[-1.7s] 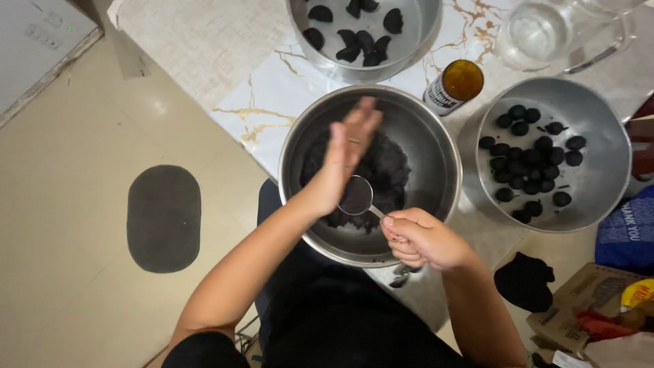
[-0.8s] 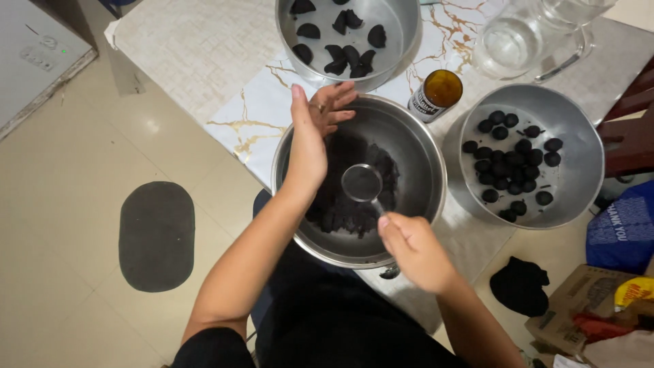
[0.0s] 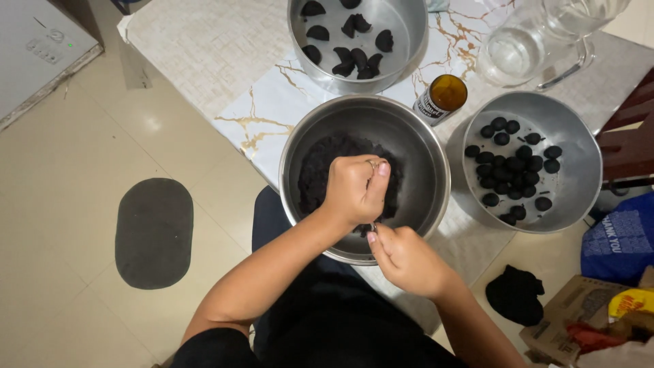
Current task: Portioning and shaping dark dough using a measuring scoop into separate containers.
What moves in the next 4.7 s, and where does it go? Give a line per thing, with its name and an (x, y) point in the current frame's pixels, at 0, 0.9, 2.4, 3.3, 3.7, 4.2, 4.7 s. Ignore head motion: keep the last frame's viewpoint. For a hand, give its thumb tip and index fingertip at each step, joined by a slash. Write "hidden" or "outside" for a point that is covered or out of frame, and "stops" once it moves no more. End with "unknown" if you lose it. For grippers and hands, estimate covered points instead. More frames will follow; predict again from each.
metal measuring spoon set: (373, 226) (395, 207) (379, 220) (388, 257) (392, 272) (417, 188) (405, 191)
dark dough portion: hidden (383, 186) hidden hidden hidden (409, 165) (395, 168)
left hand: (386, 162)/(373, 184) (339, 93)/(354, 101) (396, 147)/(408, 143) (420, 172)/(413, 142) (395, 220)/(368, 206) (369, 184)/(364, 166) (383, 129)/(391, 115)
right hand: (369, 237)/(382, 249) (401, 225)/(406, 247) (376, 235)/(384, 247) (378, 228)/(369, 229) (384, 229)/(385, 242) (421, 201)/(424, 219) (409, 204)/(406, 218)

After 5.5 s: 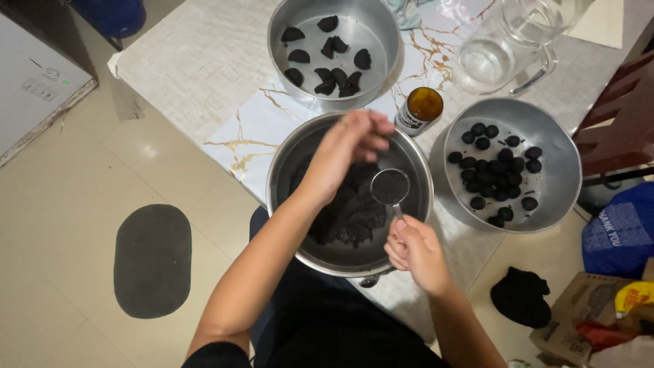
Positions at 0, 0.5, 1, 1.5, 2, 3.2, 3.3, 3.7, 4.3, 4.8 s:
metal measuring spoon set: (396, 209) (395, 210) (393, 211) (391, 214) (391, 214) (400, 201) (388, 206) (335, 210) (322, 208) (324, 232)
dark dough portion: (389, 187) (387, 184) (378, 177) (350, 175) (350, 173) (312, 69) stops
left hand: (362, 118)/(382, 119) (400, 193)/(419, 212) (382, 188)/(376, 191) (345, 178)/(346, 185) (337, 197)/(361, 172) (289, 174)/(287, 159) (292, 182)/(287, 163) (232, 193)/(231, 168) (227, 191)/(236, 172) (229, 187)/(240, 170)
right hand: (400, 223)/(400, 240) (399, 223)/(401, 241) (395, 224)/(397, 243) (396, 227)/(399, 248) (397, 228)/(400, 247) (413, 212)/(411, 210) (404, 213)/(398, 209) (345, 209)/(344, 208) (332, 209)/(328, 207) (332, 231)/(329, 233)

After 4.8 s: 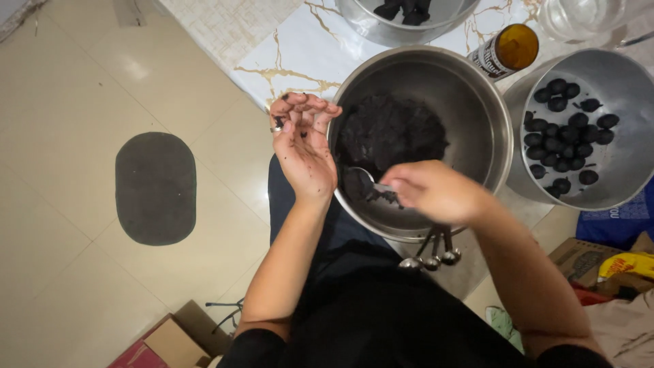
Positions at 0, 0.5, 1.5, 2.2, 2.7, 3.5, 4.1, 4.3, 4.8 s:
metal measuring spoon set: (380, 187) (433, 186) (457, 168) (467, 160) (439, 254) (439, 190) (454, 241) (459, 247) (476, 266)
dark dough portion: (357, 184) (416, 170) (463, 149) (454, 137) (442, 152) (425, 174) hidden hidden hidden
left hand: (286, 123)/(299, 102) (400, 122)/(436, 153) (485, 122)/(488, 101) (390, 92)/(447, 88) (496, 186)/(497, 94) (464, 158)/(469, 86) (499, 145)/(495, 120) (502, 159)/(471, 153) (494, 156)/(441, 151)
right hand: (393, 186)/(385, 188) (451, 196)/(435, 194) (466, 179)/(462, 197) (477, 174)/(471, 185) (451, 200)/(448, 217) (452, 198)/(453, 216) (448, 191)/(445, 208) (447, 196)/(440, 199) (435, 193)/(431, 195)

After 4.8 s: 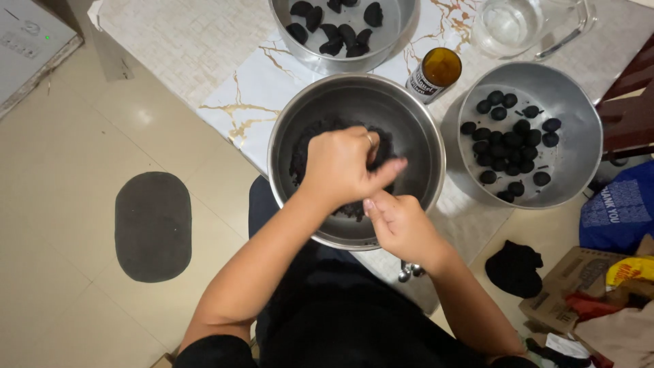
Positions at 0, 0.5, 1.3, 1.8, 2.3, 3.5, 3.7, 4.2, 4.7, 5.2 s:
metal measuring spoon set: (409, 270) (370, 191) (371, 185) (389, 261) (372, 202) (375, 186) (359, 206) (363, 188) (375, 191) (380, 185)
dark dough portion: hidden hidden hidden hidden (357, 191) (364, 166) (362, 168) (357, 170) (358, 170) hidden
left hand: (404, 166)/(365, 165) (375, 130)/(383, 152) (365, 117)/(380, 102) (393, 203)/(366, 191) (309, 110)/(354, 114) (337, 117)/(385, 101) (388, 151)/(393, 96) (341, 126)/(376, 84) (300, 116)/(368, 90) (400, 155)/(373, 170)
right hand: (367, 204)/(365, 206) (376, 196)/(376, 209) (378, 195)/(383, 212) (362, 224)/(379, 228) (379, 213)/(385, 235) (360, 211)/(384, 215) (350, 221)/(362, 223) (351, 212)/(374, 219) (363, 216)/(393, 219) (356, 219)/(375, 222)

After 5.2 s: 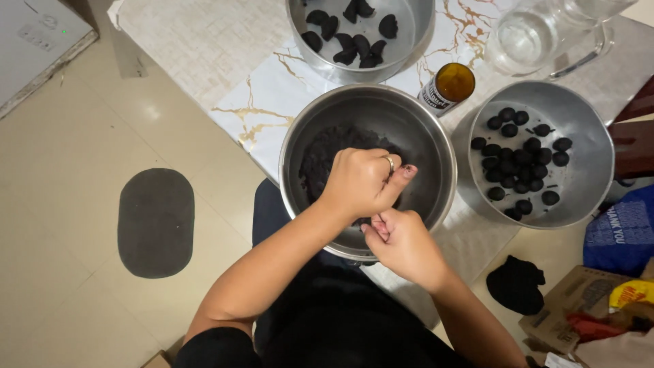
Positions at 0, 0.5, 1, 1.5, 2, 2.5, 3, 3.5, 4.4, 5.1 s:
metal measuring spoon set: (390, 197) (395, 192) (377, 267) (382, 206) (401, 196) (391, 199) (382, 201) (397, 193) (383, 202) (384, 188)
dark dough portion: hidden hidden hidden (370, 188) (393, 174) (381, 177) (370, 180) (388, 172) hidden (373, 168)
left hand: (414, 170)/(385, 182) (395, 150)/(399, 129) (402, 162)/(398, 155) (373, 99)/(365, 121) (364, 172)/(364, 147) (427, 157)/(408, 160) (394, 102)/(381, 108) (362, 201)/(364, 147) (419, 140)/(406, 134) (356, 106)/(349, 118)
right hand: (364, 230)/(384, 234) (378, 217)/(403, 217) (363, 231)/(375, 228) (373, 230)/(395, 234) (384, 226)/(411, 223) (371, 230)/(387, 225) (373, 234)/(391, 229) (385, 230)/(406, 219) (372, 229)/(387, 225) (371, 222)/(393, 216)

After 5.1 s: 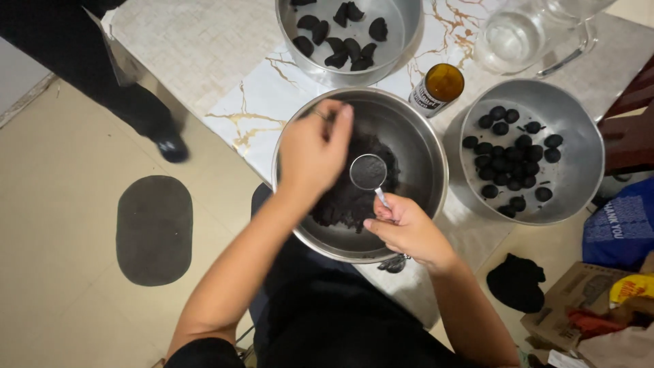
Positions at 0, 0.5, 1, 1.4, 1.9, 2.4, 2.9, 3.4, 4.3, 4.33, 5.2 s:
metal measuring spoon set: (379, 192) (368, 207) (378, 199) (385, 190) (382, 197) (365, 201) (378, 199) (378, 212) (362, 203) (363, 202) (398, 184)
dark dough portion: (368, 172) (367, 175) (367, 179) (376, 169) (365, 175) (353, 180) (367, 175) (363, 179) (356, 187) (356, 184) (391, 161)
left hand: (349, 113)/(343, 124) (392, 132)/(384, 136) (355, 121)/(340, 138) (346, 203)/(341, 162) (403, 147)/(396, 119) (354, 76)/(354, 80) (381, 191)/(393, 192) (387, 165)/(376, 119) (375, 126)/(364, 111) (367, 116)/(357, 105) (339, 218)/(358, 185)
right hand: (367, 226)/(389, 219) (362, 242)/(376, 235) (367, 233)/(388, 225) (371, 223)/(392, 216) (366, 223)/(385, 215) (354, 232)/(375, 228) (364, 230)/(384, 222) (359, 234)/(353, 218) (355, 239)/(366, 234) (356, 239)/(369, 234) (389, 220)/(409, 211)

